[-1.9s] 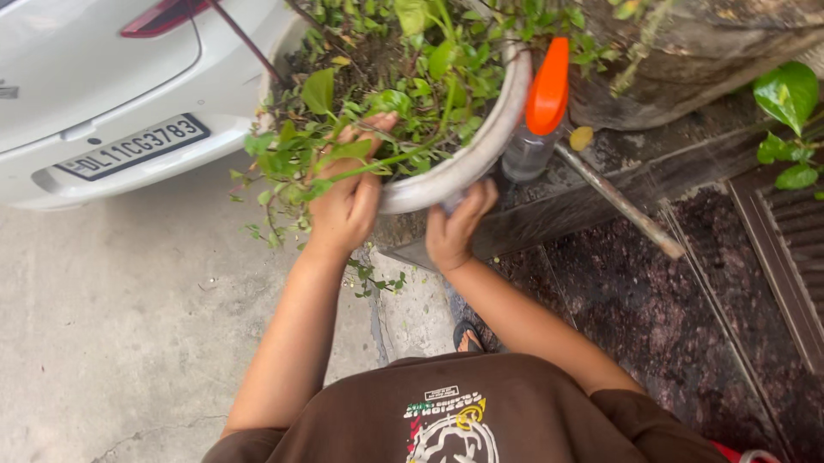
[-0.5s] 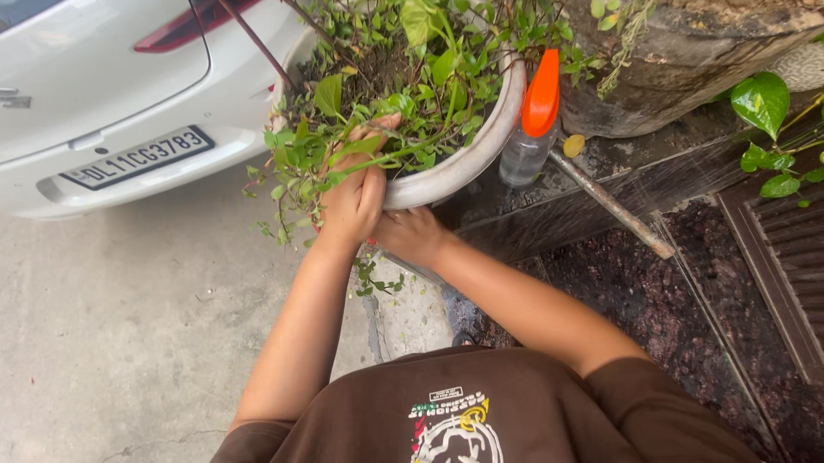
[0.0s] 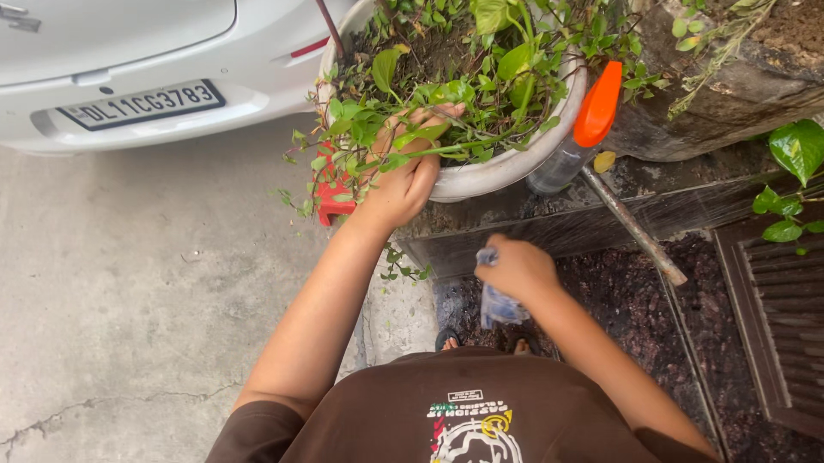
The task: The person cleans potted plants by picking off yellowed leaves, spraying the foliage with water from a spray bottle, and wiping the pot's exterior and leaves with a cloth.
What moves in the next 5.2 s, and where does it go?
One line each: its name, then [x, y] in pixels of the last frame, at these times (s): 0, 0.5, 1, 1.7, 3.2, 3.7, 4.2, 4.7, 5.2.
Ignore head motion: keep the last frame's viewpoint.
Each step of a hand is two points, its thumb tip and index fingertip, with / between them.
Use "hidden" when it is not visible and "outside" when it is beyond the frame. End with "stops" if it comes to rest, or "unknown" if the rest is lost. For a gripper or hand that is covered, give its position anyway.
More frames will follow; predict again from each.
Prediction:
blue and white checked cloth: [500, 296] [492, 280] [470, 327] [445, 350] [549, 237] [407, 152] [428, 172] [420, 154] [395, 164]
left hand: [431, 150]/[454, 115] [499, 302]/[501, 256] [479, 346]/[469, 304] [463, 357]/[441, 334] [441, 214]/[456, 175] [384, 254]/[361, 235] [325, 259]/[302, 246] [299, 281]/[276, 270] [291, 352]/[266, 345]
right hand: [480, 270]/[491, 247] [501, 258]/[499, 260] [494, 190]/[490, 163] [439, 329]/[431, 308] [553, 241]/[582, 210] [440, 185]/[417, 154] [418, 220]/[398, 206] [398, 196]/[380, 181] [387, 203]/[369, 186]

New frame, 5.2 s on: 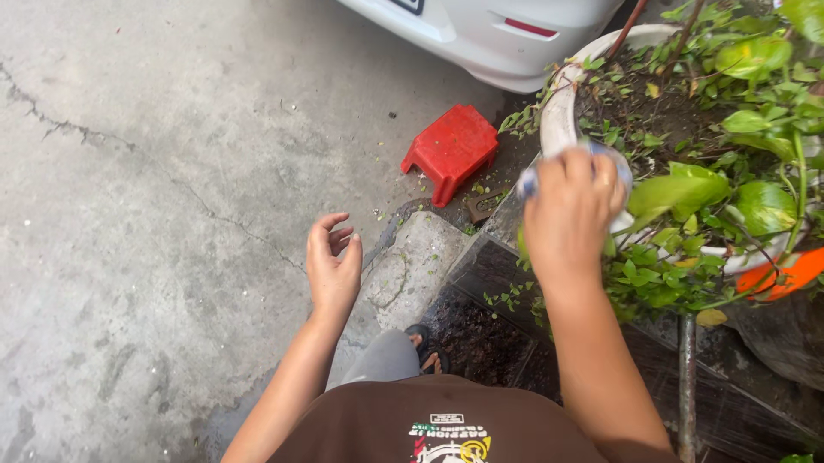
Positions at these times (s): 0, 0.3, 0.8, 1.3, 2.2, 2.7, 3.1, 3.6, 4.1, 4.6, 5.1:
blue and white checked cloth: [579, 167] [539, 143] [545, 120] [554, 113] [571, 101] [575, 112] [579, 69] [575, 56] [574, 93] [563, 107] [534, 112]
left hand: [358, 236]/[346, 215] [360, 245]/[350, 225] [299, 207]/[289, 188] [266, 171]/[257, 154] [307, 63]/[302, 45] [430, 24]/[436, 8] [460, 4]/outside outside [546, 70]/[587, 47] [555, 78]/[594, 50] [555, 67]/[596, 45]
right hand: [540, 191]/[542, 167] [535, 176]/[539, 149] [547, 161]/[547, 136] unknown

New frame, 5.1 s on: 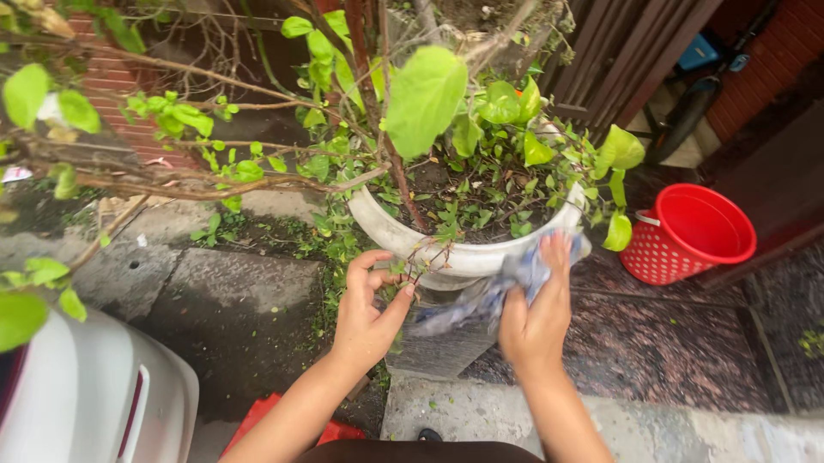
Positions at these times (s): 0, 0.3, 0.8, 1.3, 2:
blue and white checked cloth: [512, 280] [521, 269] [500, 285] [483, 289] [518, 265]
right hand: [528, 281]/[554, 237] [532, 258]/[557, 220] [524, 262]/[550, 225] [502, 276]/[541, 237] [569, 212]/[573, 198]

